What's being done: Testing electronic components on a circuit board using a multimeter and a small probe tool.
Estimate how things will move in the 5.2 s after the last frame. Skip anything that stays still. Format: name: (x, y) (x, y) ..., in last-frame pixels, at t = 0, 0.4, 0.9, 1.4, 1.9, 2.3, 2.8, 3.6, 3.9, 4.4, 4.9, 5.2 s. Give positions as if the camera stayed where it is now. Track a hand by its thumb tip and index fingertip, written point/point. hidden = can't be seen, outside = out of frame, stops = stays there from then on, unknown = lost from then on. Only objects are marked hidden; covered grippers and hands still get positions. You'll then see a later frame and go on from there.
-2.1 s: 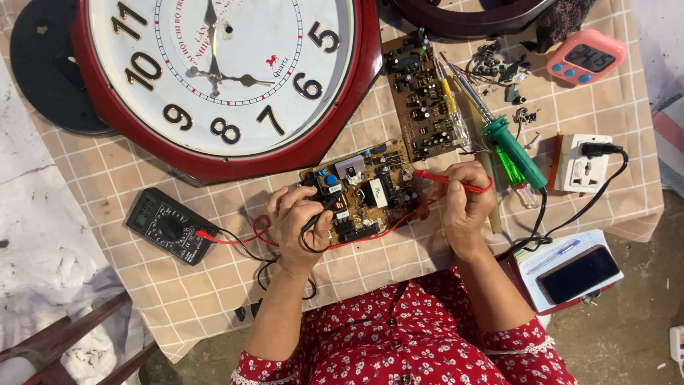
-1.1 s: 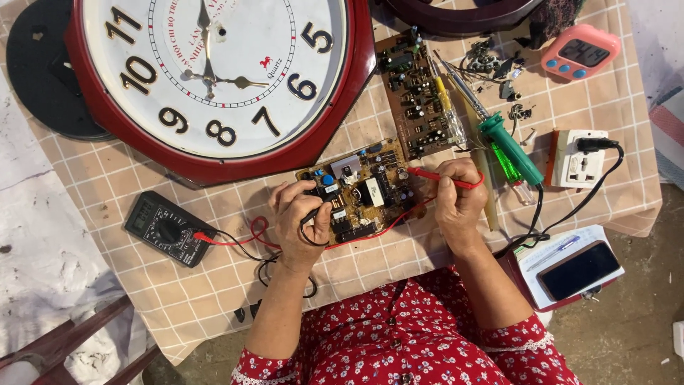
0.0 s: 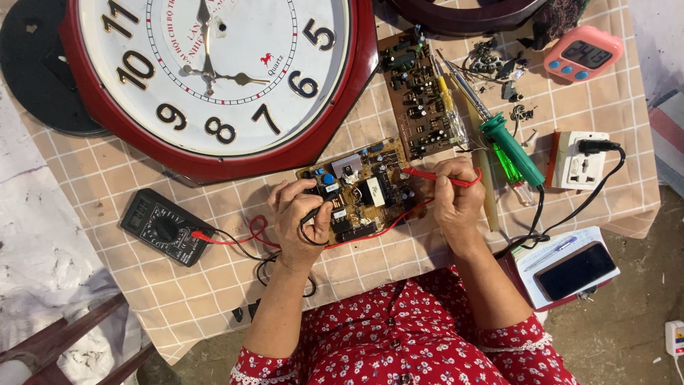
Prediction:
red multimeter probe: (433, 176) (444, 180) (439, 178) (437, 177) (438, 178) (442, 185) (445, 193) (440, 191) stops
black multimeter probe: (314, 212) (307, 212) (290, 227) (288, 225) (294, 222) (297, 226) (289, 236) (286, 230) (286, 232) (291, 231) stops
left hand: (329, 201)/(321, 207) (316, 205)/(310, 207) (298, 217)/(298, 221) (298, 214)/(294, 219) (301, 215)/(297, 221) (303, 218)/(299, 222) (288, 231)/(290, 238) (291, 226)/(290, 229) (292, 227)/(290, 230) (293, 227)/(292, 232) (299, 225)/(296, 229) (300, 226)/(297, 228)
right hand: (444, 175)/(439, 180) (458, 179)/(451, 184) (451, 177)/(446, 180) (454, 174)/(450, 179) (449, 174)/(446, 178) (453, 181)/(448, 186) (463, 190)/(457, 193) (459, 187)/(456, 190) stops

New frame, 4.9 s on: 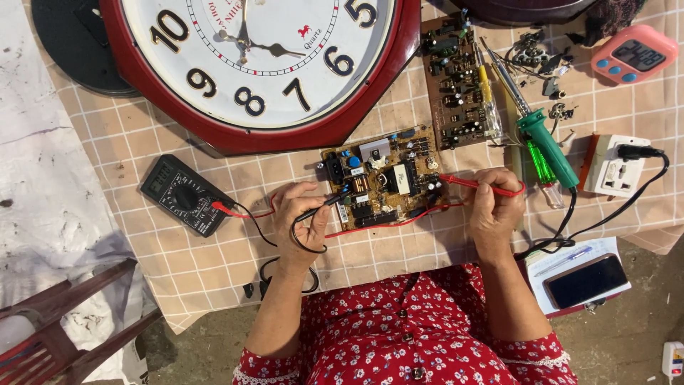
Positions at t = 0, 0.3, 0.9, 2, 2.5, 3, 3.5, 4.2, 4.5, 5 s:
red multimeter probe: (470, 183) (470, 183) (477, 188) (473, 186) (472, 186) (483, 192) (475, 193) stops
black multimeter probe: (320, 207) (319, 207) (315, 215) (322, 219) (322, 218) (324, 218) (319, 226) stops
left hand: (325, 204)/(321, 208) (326, 204)/(322, 207) (316, 210)/(313, 219) (330, 213)/(324, 221) (330, 211)/(323, 218) (331, 213)/(324, 220) (324, 220)/(320, 228) stops
right hand: (487, 182)/(483, 186) (488, 182)/(483, 185) (500, 185)/(492, 189) (495, 182)/(488, 187) (491, 184)/(485, 187) (508, 191)/(497, 193) (493, 189)/(487, 193) (491, 186)/(484, 189) stops

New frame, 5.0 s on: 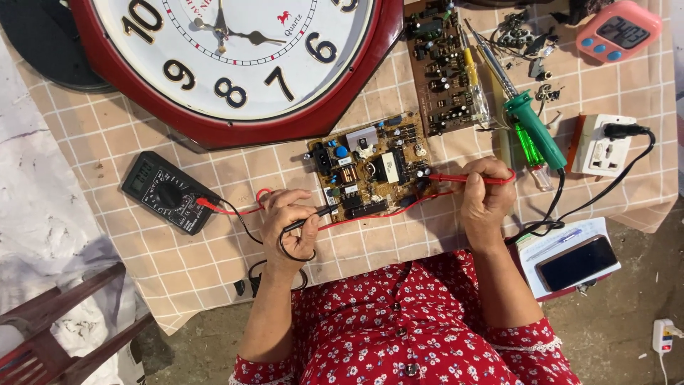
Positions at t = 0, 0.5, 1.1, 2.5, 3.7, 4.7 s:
red multimeter probe: (460, 179) (454, 195) (455, 193) (457, 198) (459, 204) (453, 204)
black multimeter probe: (307, 218) (308, 219) (310, 223) (309, 226) (312, 235) (314, 231)
left hand: (315, 212)/(310, 222) (314, 214)/(310, 221) (315, 221)/(311, 225) (317, 222)/(312, 226) (321, 229)/(317, 232) (324, 227)/(318, 230)
right hand: (477, 171)/(470, 174) (465, 196)/(462, 195) (464, 198)/(460, 196) (473, 200)/(468, 198) (480, 200)/(475, 197) (468, 204)/(464, 201)

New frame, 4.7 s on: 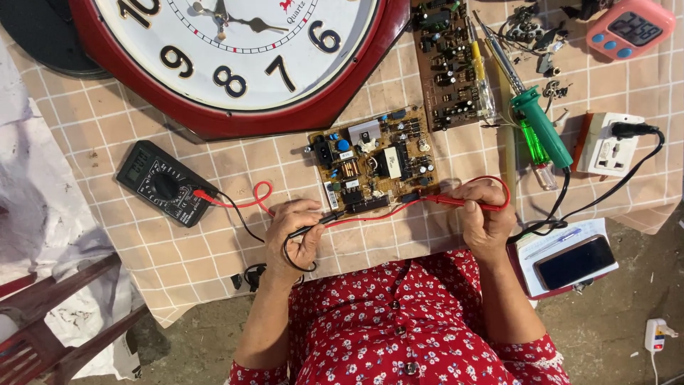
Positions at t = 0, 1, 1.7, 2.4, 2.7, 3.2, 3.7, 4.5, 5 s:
red multimeter probe: (454, 201) (449, 216) (448, 216) (449, 217) (451, 217) (474, 212) (462, 207) (458, 205) (457, 205)
right hand: (469, 201)/(466, 198) (455, 228)/(445, 220) (456, 225)/(443, 214) (455, 225)/(448, 218) (455, 223)/(450, 219) (478, 216)/(470, 210) (467, 210)/(464, 204) (463, 212)/(460, 208) (462, 212)/(458, 208)

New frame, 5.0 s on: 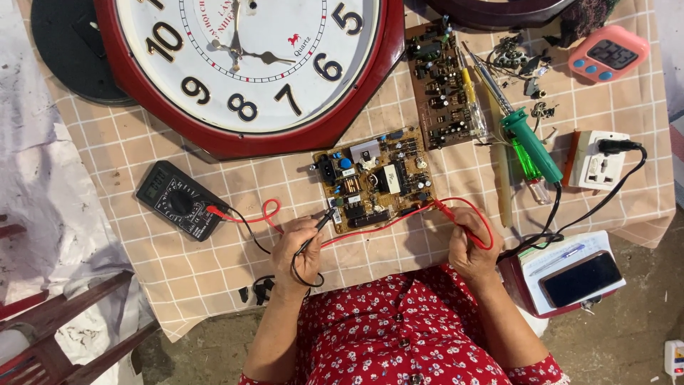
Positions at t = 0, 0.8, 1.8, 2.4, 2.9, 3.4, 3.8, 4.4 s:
black digital multimeter: (181, 201) (181, 201) (181, 201) (175, 200) (171, 192) (169, 190) (165, 190) (170, 187)
red multimeter probe: (453, 218) (452, 217) (216, 271) hidden hidden hidden hidden hidden
black multimeter probe: (314, 230) (309, 228) (124, 270) hidden hidden hidden hidden hidden
left hand: (320, 232)/(317, 232) (315, 227)/(312, 227) (101, 276)/(128, 276) (167, 204)/(138, 196) (163, 197)/(143, 175) (165, 197)/(140, 181) (168, 186)/(154, 179) (165, 186)/(163, 186)
right hand: (458, 224)/(454, 221) (458, 224)/(453, 219) (215, 260)/(196, 255) (199, 262)/(189, 255) (197, 272)/(188, 270) (186, 196)/(157, 192) (157, 202)/(152, 203) (190, 200)/(174, 196)

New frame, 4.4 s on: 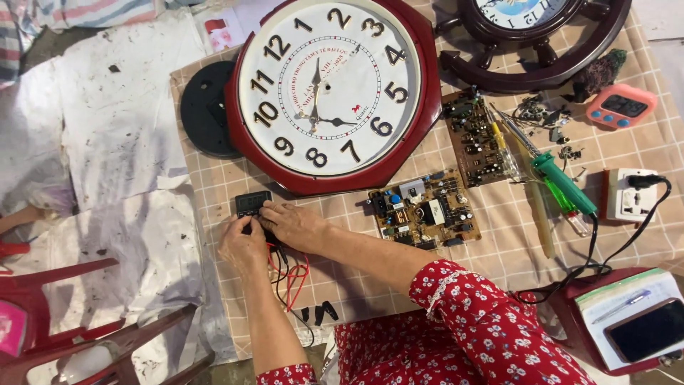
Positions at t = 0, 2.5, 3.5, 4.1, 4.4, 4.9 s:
black digital multimeter: (255, 218) hidden (266, 231) stops
yellow and clear tester screwdriver: (502, 148) (502, 148) (502, 148) (502, 148) (514, 161) (517, 161)
left hand: (250, 218)/(249, 218) (265, 28)/(280, 45) (423, 245)/(425, 243) (370, 217)/(358, 200) (382, 217)/(369, 193) (389, 221)/(379, 201)

